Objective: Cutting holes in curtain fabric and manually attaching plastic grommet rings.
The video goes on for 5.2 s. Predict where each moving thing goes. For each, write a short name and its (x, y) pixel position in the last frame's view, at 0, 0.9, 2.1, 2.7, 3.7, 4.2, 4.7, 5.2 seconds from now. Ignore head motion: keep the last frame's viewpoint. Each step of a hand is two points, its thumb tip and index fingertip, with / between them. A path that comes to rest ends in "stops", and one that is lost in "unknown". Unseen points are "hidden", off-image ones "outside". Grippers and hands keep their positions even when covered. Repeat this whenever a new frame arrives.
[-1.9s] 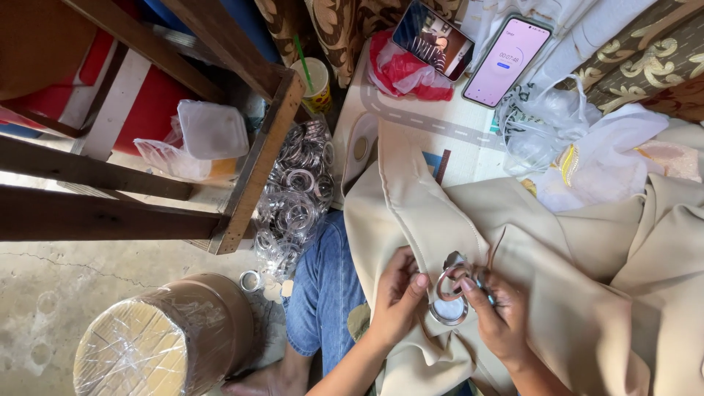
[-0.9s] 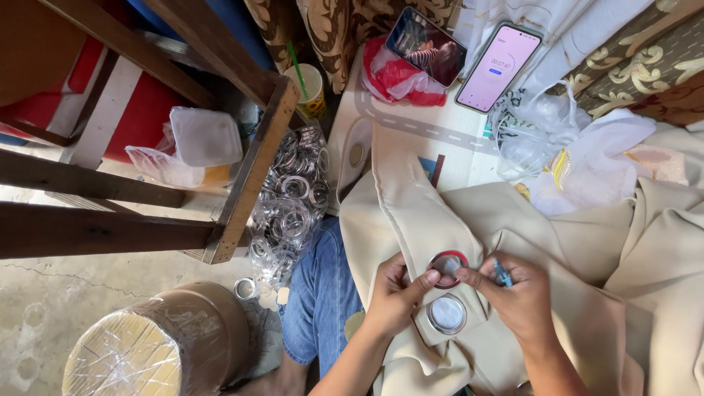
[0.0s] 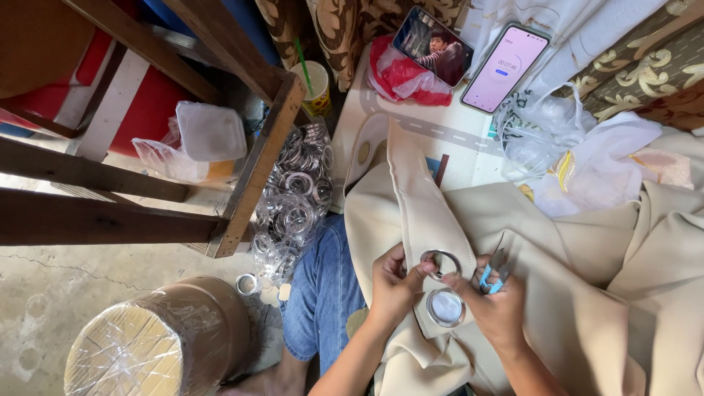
beige curtain fabric: (539, 275) (531, 277) (531, 276) (527, 272) (499, 269) (519, 260) stops
blue-handled thread snips: (494, 271) (451, 261) (443, 260) (464, 299) (450, 314) (444, 320) (417, 287) (476, 282)
silver plastic grommet ring: (440, 265) (411, 254) (407, 259) (414, 245) (620, 348) (423, 277) (393, 252) (501, 275)
left hand: (433, 266)/(430, 256) (407, 255)/(399, 244) (429, 259)/(420, 264) (393, 242)/(414, 242) (302, 183)/(326, 168) (327, 209)/(327, 186) (352, 220)/(338, 196) (412, 254)/(413, 269)
right hand: (450, 280)/(470, 280) (417, 261)/(435, 261) (421, 250)/(438, 270) (409, 301)/(457, 258) (613, 370)/(594, 337) (429, 313)/(426, 282) (392, 296)/(396, 261) (472, 292)/(455, 283)

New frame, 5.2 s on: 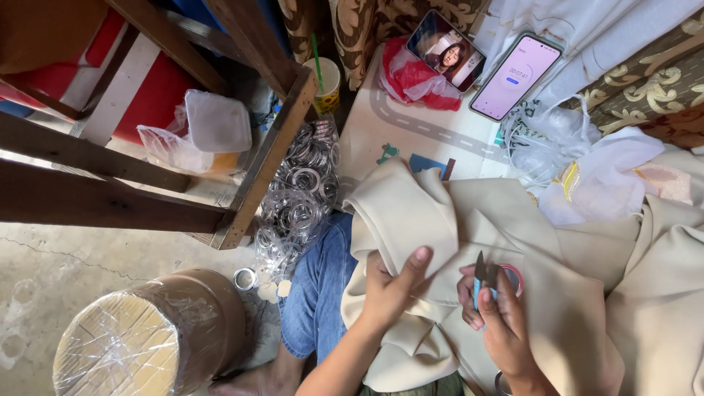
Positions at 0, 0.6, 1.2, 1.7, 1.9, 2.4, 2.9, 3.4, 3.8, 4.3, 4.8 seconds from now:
beige curtain fabric: (533, 264) (531, 260) (546, 265) (550, 269) (549, 270) (546, 271) (546, 271) (548, 272) (547, 272) (550, 272) (553, 274)
blue-handled thread snips: (484, 283) (464, 291) (465, 292) (464, 295) (455, 293) (446, 292) (446, 293) (447, 295) (452, 295) (457, 298) (480, 301)
left hand: (422, 252)/(422, 266) (428, 267)/(423, 265) (434, 271)/(431, 270) (436, 275)/(433, 278) (432, 281)/(429, 279) (432, 292)/(425, 280) (432, 290)/(426, 280) (434, 297)/(429, 284) (439, 295)/(435, 289) (438, 300)/(434, 296) (443, 304)/(432, 300)
right hand: (479, 292)/(462, 282) (457, 305)/(455, 281) (462, 305)/(454, 282) (460, 304)/(451, 283) (469, 291)/(439, 300) (449, 295)/(450, 314) (453, 299)/(448, 316) (454, 301)/(452, 322) (462, 298)/(454, 319) (461, 302)/(459, 321) (468, 303)/(465, 310)

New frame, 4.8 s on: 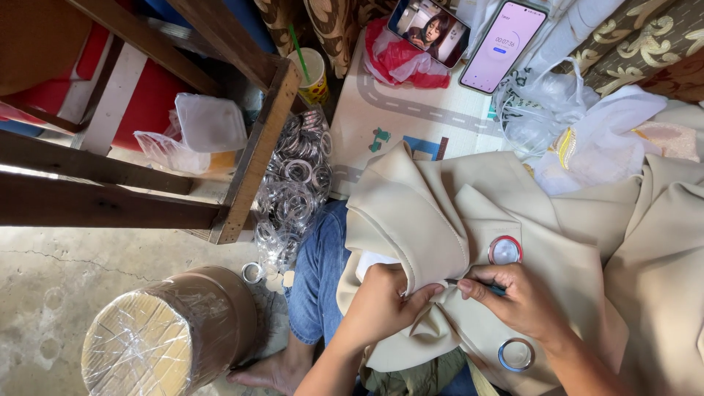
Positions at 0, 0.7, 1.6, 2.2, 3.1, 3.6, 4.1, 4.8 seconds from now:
blue-handled thread snips: (475, 285) (481, 287) (462, 286) (459, 280) (465, 275) (469, 273) (470, 277) (465, 285)
left hand: (433, 291)/(422, 288) (438, 299)/(418, 304) (431, 298)/(428, 291) (425, 289)/(421, 291) (421, 272)/(422, 281) (423, 269)/(426, 272) (428, 269)/(435, 271) (428, 271)/(436, 274)
right hand: (463, 288)/(461, 296) (465, 295)/(469, 291) (461, 284)/(484, 275) (457, 280)/(478, 273) (452, 280)/(472, 269) (454, 276)/(469, 270) (453, 280)/(466, 272) (459, 294)/(453, 272)

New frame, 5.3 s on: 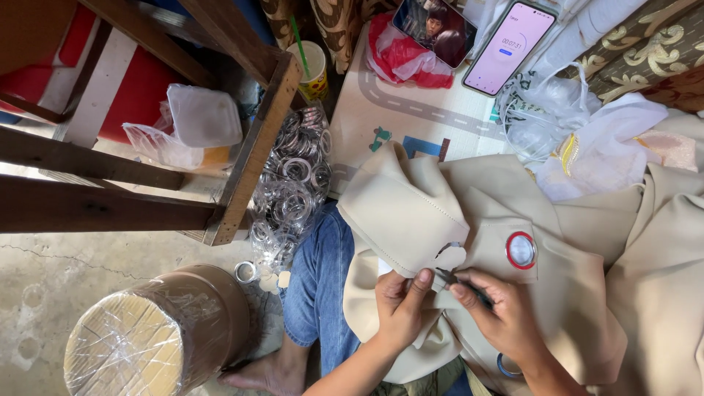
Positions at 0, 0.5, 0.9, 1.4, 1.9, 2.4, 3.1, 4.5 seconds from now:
beige curtain fabric: (547, 255) (547, 255) (547, 255) (549, 254) (469, 237) (441, 239) (453, 239) (512, 259)
blue-handled thread snips: (462, 285) (447, 291) (437, 293) (437, 288) (470, 287) (428, 301) (434, 311) (471, 257)
small beige fabric disc: (450, 259) (450, 268) (443, 268) (440, 260) (454, 275) (397, 292) (242, 259) (242, 259)
left hand: (427, 274)/(435, 271) (428, 287)/(437, 296) (423, 287)/(435, 288) (416, 284)/(426, 282) (408, 284)/(350, 265) (370, 301)/(374, 302) (280, 227)/(281, 221) (393, 265)/(408, 261)
right hand: (453, 295)/(448, 283) (449, 303)/(441, 309) (442, 304)/(433, 315) (447, 305)/(436, 306) (444, 281)/(451, 280) (414, 305)/(410, 270) (427, 312)/(415, 289) (435, 263)/(444, 262)

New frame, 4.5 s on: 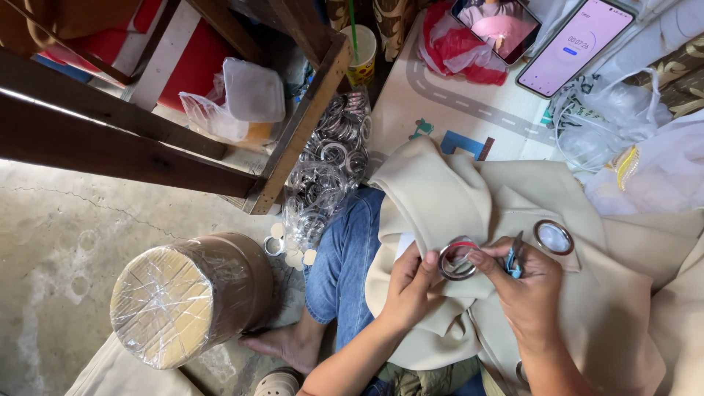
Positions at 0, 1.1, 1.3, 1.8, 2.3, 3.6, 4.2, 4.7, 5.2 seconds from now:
beige curtain fabric: (561, 264) (571, 272) (568, 273) (573, 279) (573, 279) (556, 266) (578, 275) (569, 272) (570, 276)
blue-handled thread snips: (514, 257) (509, 253) (493, 263) (487, 281) (458, 300) hidden (550, 390) (485, 303) (505, 315)
silver plastic grommet ring: (459, 260) (457, 259) (446, 250) (445, 262) (427, 283) hidden (526, 360) stops
left hand: (430, 255)/(446, 253) (450, 277)/(449, 262) (437, 262)/(435, 247) (437, 266)/(433, 257) (413, 271)/(415, 254) (392, 125)/(385, 69) (433, 170)/(434, 154) (468, 244)/(456, 221) (490, 272)/(482, 269)
right hand: (474, 259)/(483, 259) (471, 254)/(489, 268) (451, 271)/(478, 278) (447, 273)/(470, 290) (433, 304)/(437, 287) unknown

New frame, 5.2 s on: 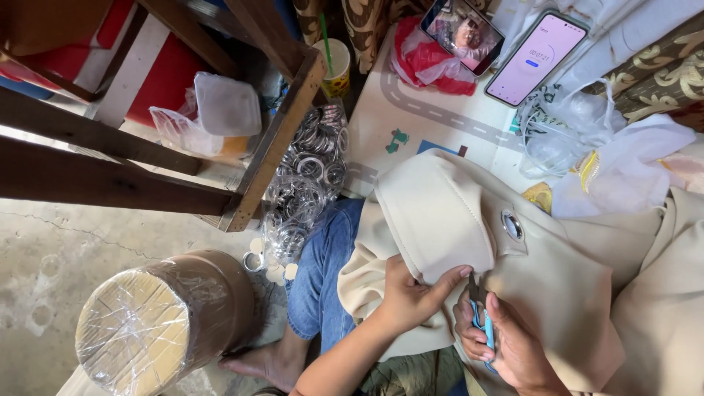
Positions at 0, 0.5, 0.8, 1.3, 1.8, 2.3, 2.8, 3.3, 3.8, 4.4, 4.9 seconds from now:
beige curtain fabric: (533, 270) (538, 267) (536, 264) (534, 264) (532, 263) (531, 263) (532, 265) (537, 266) (537, 267) (537, 265) (548, 257)
blue-handled thread snips: (480, 311) (480, 310) (479, 306) (469, 290) (464, 283) (466, 293) (472, 288) (487, 288) (488, 282) (508, 298) (499, 294)
left hand: (462, 270)/(454, 268) (456, 277)/(459, 271) (451, 279)/(451, 281) (442, 279)/(437, 283) (442, 275)/(434, 276) (439, 275)/(430, 277) (447, 282)/(440, 284) (456, 279)/(446, 288) (462, 278)/(451, 289) (469, 282)/(432, 302) (476, 284)/(454, 292)
right hand: (494, 297)/(465, 317) (489, 294)/(469, 319) (482, 298)/(466, 318) (472, 294)/(468, 320) (467, 287)/(464, 312) (471, 294)/(459, 317) (477, 292)/(471, 317) (498, 290)/(473, 299) (492, 283)/(489, 307) (491, 297)/(494, 296) (491, 294)/(515, 275)

